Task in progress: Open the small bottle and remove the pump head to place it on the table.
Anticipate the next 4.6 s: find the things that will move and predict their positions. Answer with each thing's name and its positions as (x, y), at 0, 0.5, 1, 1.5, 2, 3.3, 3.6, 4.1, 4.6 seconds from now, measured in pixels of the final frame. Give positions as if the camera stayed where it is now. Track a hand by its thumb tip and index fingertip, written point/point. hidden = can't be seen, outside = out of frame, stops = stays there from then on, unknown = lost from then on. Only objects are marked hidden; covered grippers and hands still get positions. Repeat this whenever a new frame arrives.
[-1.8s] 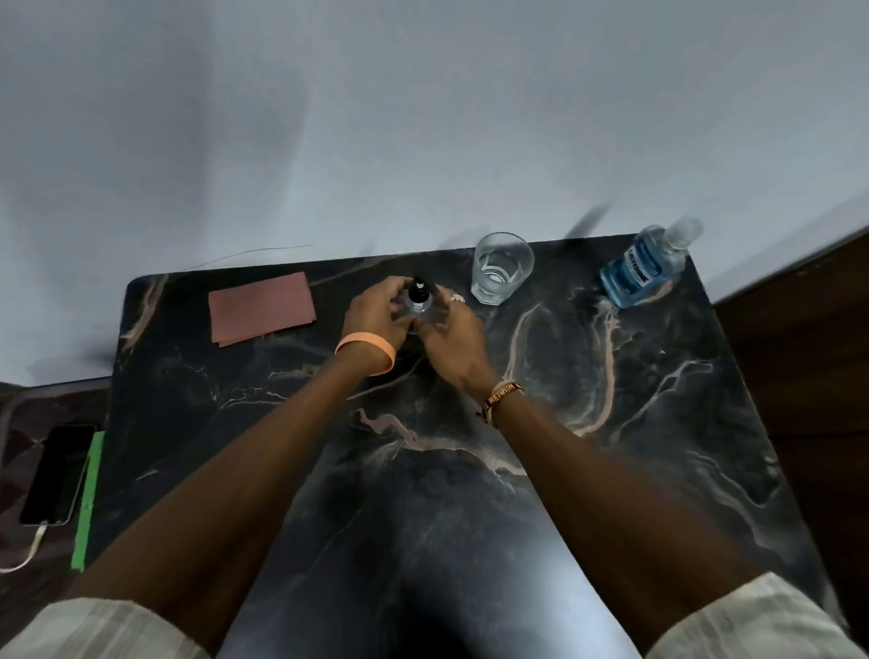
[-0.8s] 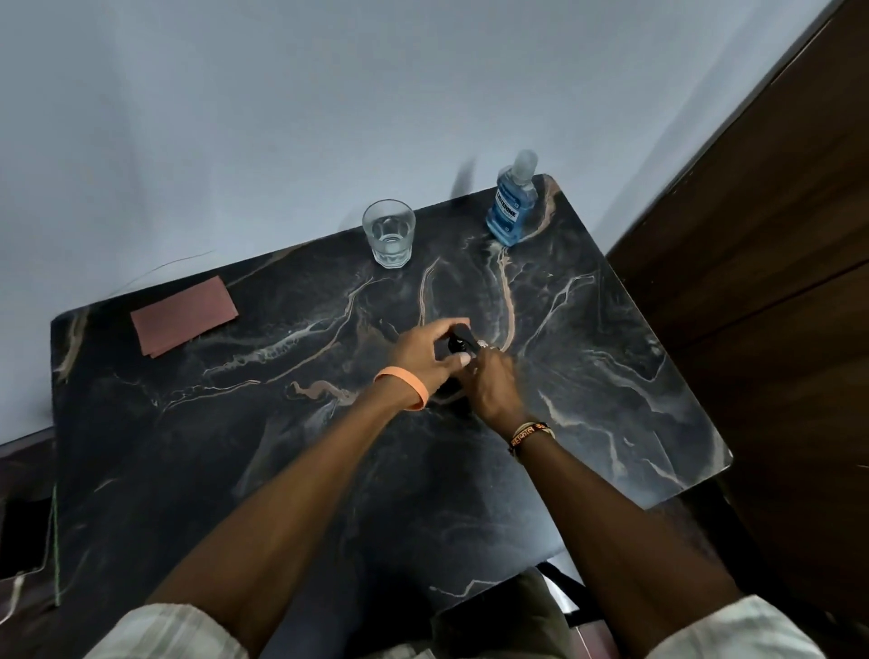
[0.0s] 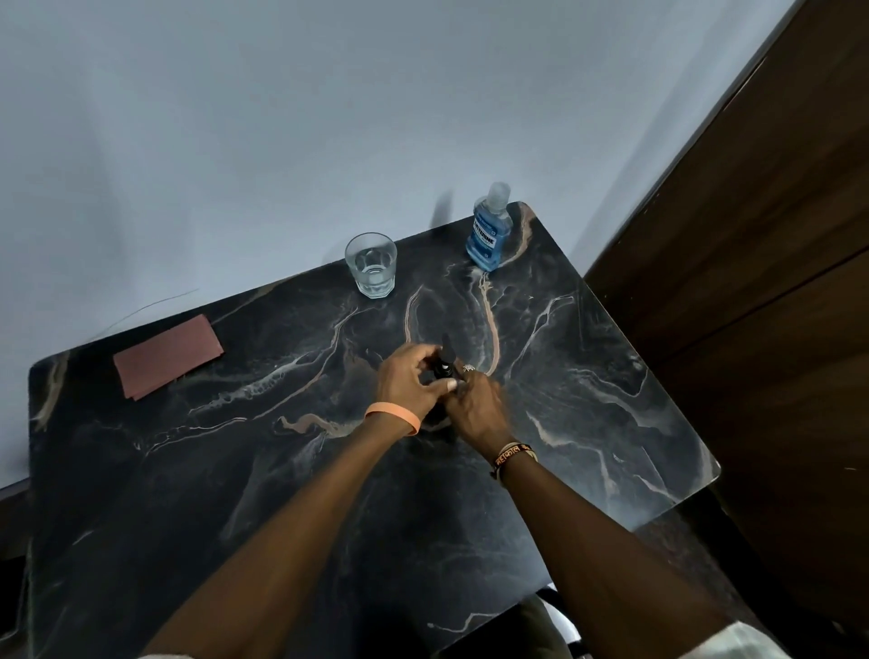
left hand: (451, 385)/(442, 350) (456, 385)/(442, 342) (453, 386)/(444, 331) (453, 381)/(454, 347) (447, 386)/(461, 349) (457, 389)/(452, 328) (454, 388)/(444, 314) (459, 387)/(448, 324) (456, 384)/(450, 358)
right hand: (451, 388)/(443, 368) (449, 390)/(442, 383) (447, 388)/(441, 380) (448, 387)/(444, 391) (448, 389)/(444, 373) (449, 390)/(443, 378) (449, 390)/(442, 374) (447, 387)/(440, 375) (441, 384)/(443, 387)

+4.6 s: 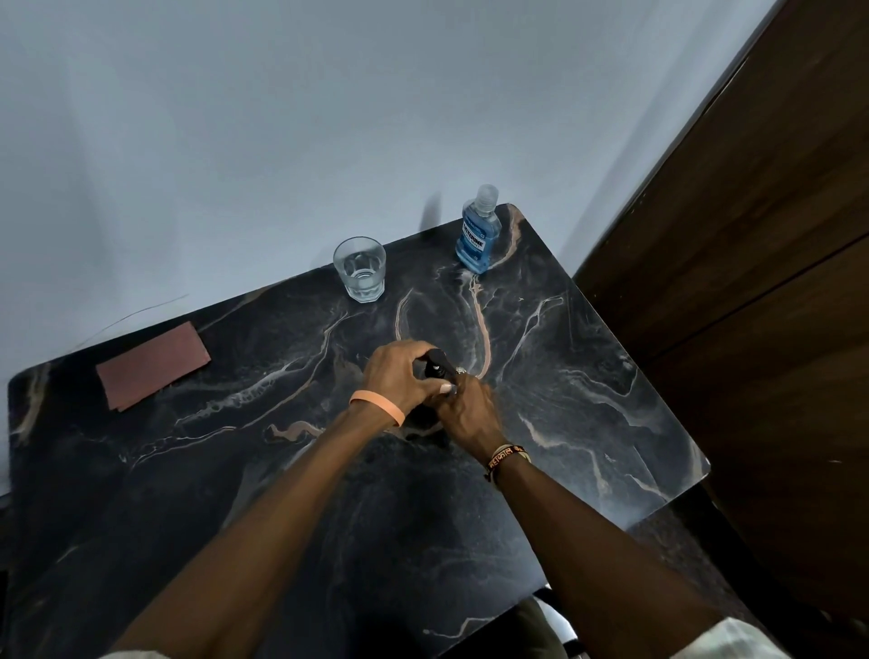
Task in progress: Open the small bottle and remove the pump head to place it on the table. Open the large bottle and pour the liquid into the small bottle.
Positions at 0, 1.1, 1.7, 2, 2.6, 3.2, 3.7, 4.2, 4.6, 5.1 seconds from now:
black pump head with white tube: (439, 365) (329, 438) (351, 451) (388, 427) stops
blue mouthwash bottle: (478, 236) (478, 236) (478, 236) (478, 236) (484, 229) (554, 339) (553, 361) stops
translucent bottle cap: (486, 198) (486, 198) (486, 198) (486, 198) (488, 199) (568, 316) (562, 341) stops
left hand: (448, 388)/(441, 361) (341, 447)/(327, 431) (350, 429)/(311, 387) (402, 283)/(378, 255) (464, 246)/(468, 221) (525, 343)/(535, 310) (532, 350)/(529, 308) (578, 347)/(575, 321) (556, 360)/(586, 328) (552, 361)/(576, 315)
right hand: (432, 388)/(435, 391) (353, 460)/(339, 427) (385, 406)/(376, 379) (488, 258)/(523, 229) (474, 236)/(488, 218) (543, 351)/(558, 325) (528, 367)/(558, 333) (542, 363)/(546, 358) (542, 364)/(541, 353) (541, 359)/(541, 346)

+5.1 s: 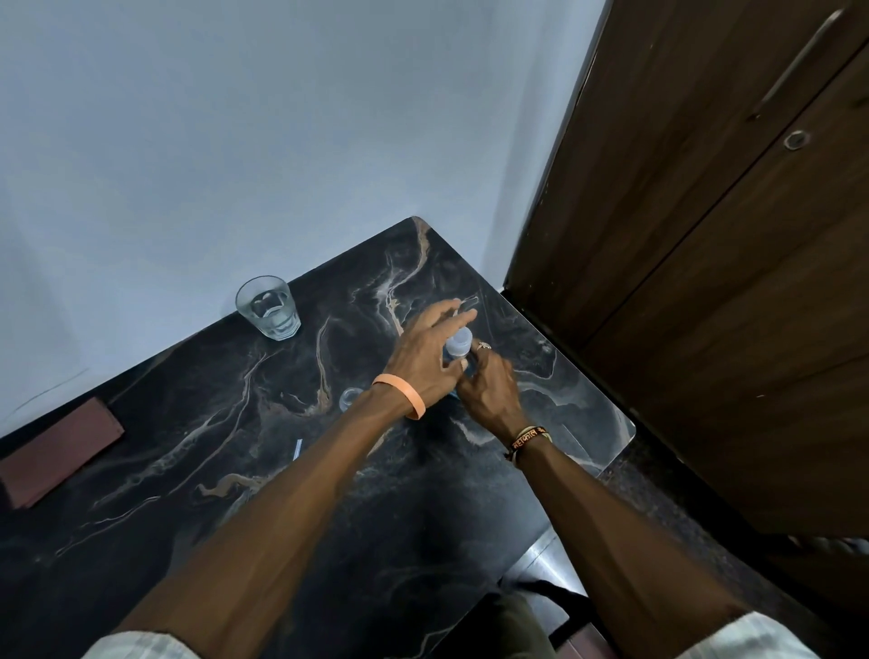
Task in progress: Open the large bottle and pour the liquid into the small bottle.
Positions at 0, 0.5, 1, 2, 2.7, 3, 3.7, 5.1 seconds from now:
small clear bottle: (350, 398) (350, 398) (350, 398) (350, 398) (350, 398) (350, 398) (350, 398) (328, 341)
translucent bottle cap: (458, 341) (458, 342) (459, 343) (430, 320) (341, 523) stops
left hand: (456, 362)/(469, 314) (460, 357)/(471, 319) (456, 355)/(473, 323) (453, 333)/(432, 298) (354, 520)/(352, 497) (363, 538)/(354, 493) (355, 438)/(320, 400) (352, 362)/(317, 332)
right hand: (448, 362)/(449, 349) (447, 362)/(449, 348) (451, 361)/(452, 350) (437, 366)/(462, 335) (358, 528)/(340, 502) (362, 537)/(349, 505) (454, 408)/(483, 383) (445, 366)/(514, 342)

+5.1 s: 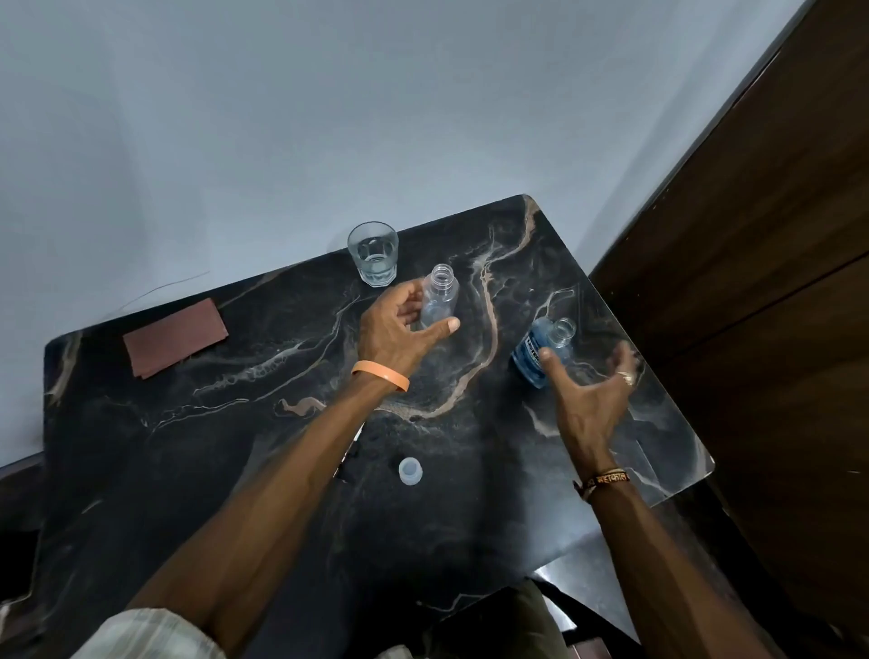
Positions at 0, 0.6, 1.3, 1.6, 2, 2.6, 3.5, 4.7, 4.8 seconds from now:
small clear bottle: (439, 298) (423, 293) (397, 163) (406, 133) (419, 131) (413, 85) (407, 46) (399, 10) (402, 12)
blue mouthwash bottle: (542, 351) (549, 312) (534, 99) (563, 57) (572, 44) (556, 2) outside outside outside
left hand: (457, 323)/(428, 286) (444, 324)/(413, 284) (444, 220)/(383, 153) (453, 196)/(387, 120) (461, 194)/(397, 112) (461, 154)/(394, 76) (449, 112)/(386, 39) (453, 88)/(385, 8) (452, 88)/(386, 10)
right hand: (544, 350)/(616, 344) (524, 328)/(553, 301) (544, 147)/(573, 27) (592, 112)/outside (616, 98)/outside (623, 70)/outside (630, 7)/outside outside outside

